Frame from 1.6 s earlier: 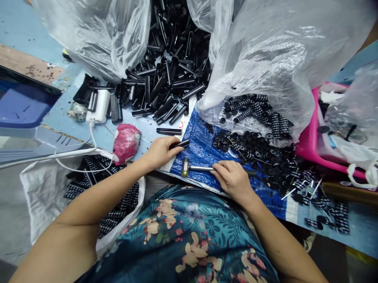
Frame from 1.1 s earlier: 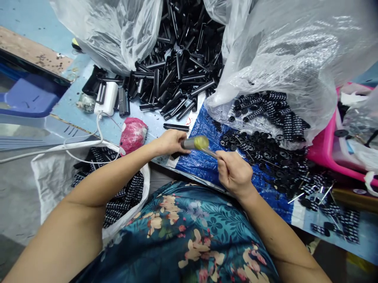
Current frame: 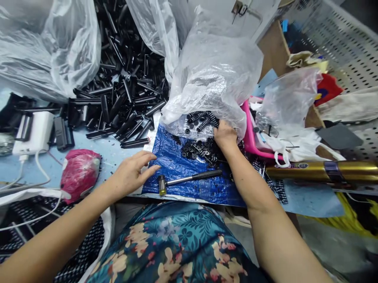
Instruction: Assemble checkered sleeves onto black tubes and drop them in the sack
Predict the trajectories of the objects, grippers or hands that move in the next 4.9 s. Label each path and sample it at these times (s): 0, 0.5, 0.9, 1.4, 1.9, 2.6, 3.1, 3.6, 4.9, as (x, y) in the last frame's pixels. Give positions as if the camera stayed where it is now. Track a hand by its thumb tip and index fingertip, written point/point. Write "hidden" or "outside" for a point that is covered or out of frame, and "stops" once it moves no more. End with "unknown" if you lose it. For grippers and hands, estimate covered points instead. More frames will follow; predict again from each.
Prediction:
checkered sleeve: hidden (187, 148) (175, 161) (163, 162) (165, 170) (169, 172) (172, 176) (179, 165) (169, 170)
black plastic tube: (135, 143) (135, 143) (135, 143) (135, 143) (135, 143) (135, 143) (138, 142) (161, 159) (167, 165)
small black end cap: hidden hidden hidden (188, 130) (181, 154) (175, 156) (175, 162) (176, 152) (175, 158)
left hand: (158, 166)/(157, 162) (171, 140)/(172, 141) (173, 160)/(176, 157) (166, 156)/(166, 150) (175, 162)/(175, 162) (177, 163)/(176, 162) (136, 145)/(135, 146) (164, 160)/(164, 156) (171, 165)/(168, 163)
right hand: (217, 128)/(221, 124) (197, 151)/(192, 144) (188, 166)/(187, 151) (188, 136)/(186, 133) (185, 150)/(184, 153) (167, 186)/(176, 153) (169, 197)/(174, 160) (182, 184)/(180, 150) (172, 190)/(178, 161)

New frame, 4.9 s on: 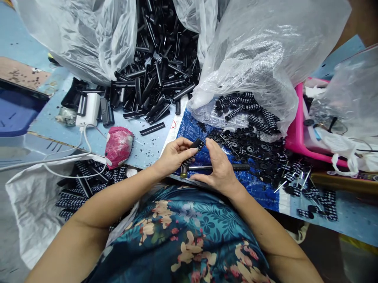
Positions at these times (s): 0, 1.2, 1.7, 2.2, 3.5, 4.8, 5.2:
small yellow-tipped hammer: (210, 167) (209, 167) (214, 166) (214, 166) (214, 166) (210, 167) (217, 156)
checkered sleeve: (193, 155) (130, 176) hidden hidden hidden hidden hidden
black plastic tube: (194, 148) (127, 171) hidden hidden hidden hidden hidden
black plastic tube: (152, 129) (152, 129) (155, 125) (157, 139) (201, 148) (180, 143) (176, 148)
checkered sleeve: hidden hidden hidden (259, 127) (209, 159) (180, 146) (175, 150)
left hand: (196, 150)/(192, 147) (138, 176)/(137, 170) (155, 129)/(155, 132) (162, 135)/(156, 132) (204, 142)/(205, 153) (189, 150)/(186, 145) (181, 154)/(175, 151)
right hand: (193, 174)/(203, 146) (202, 171)/(202, 167) (251, 135)/(250, 129) (254, 131)/(257, 125) (197, 175)/(223, 145) (204, 169)/(205, 156) (212, 159)/(207, 154)

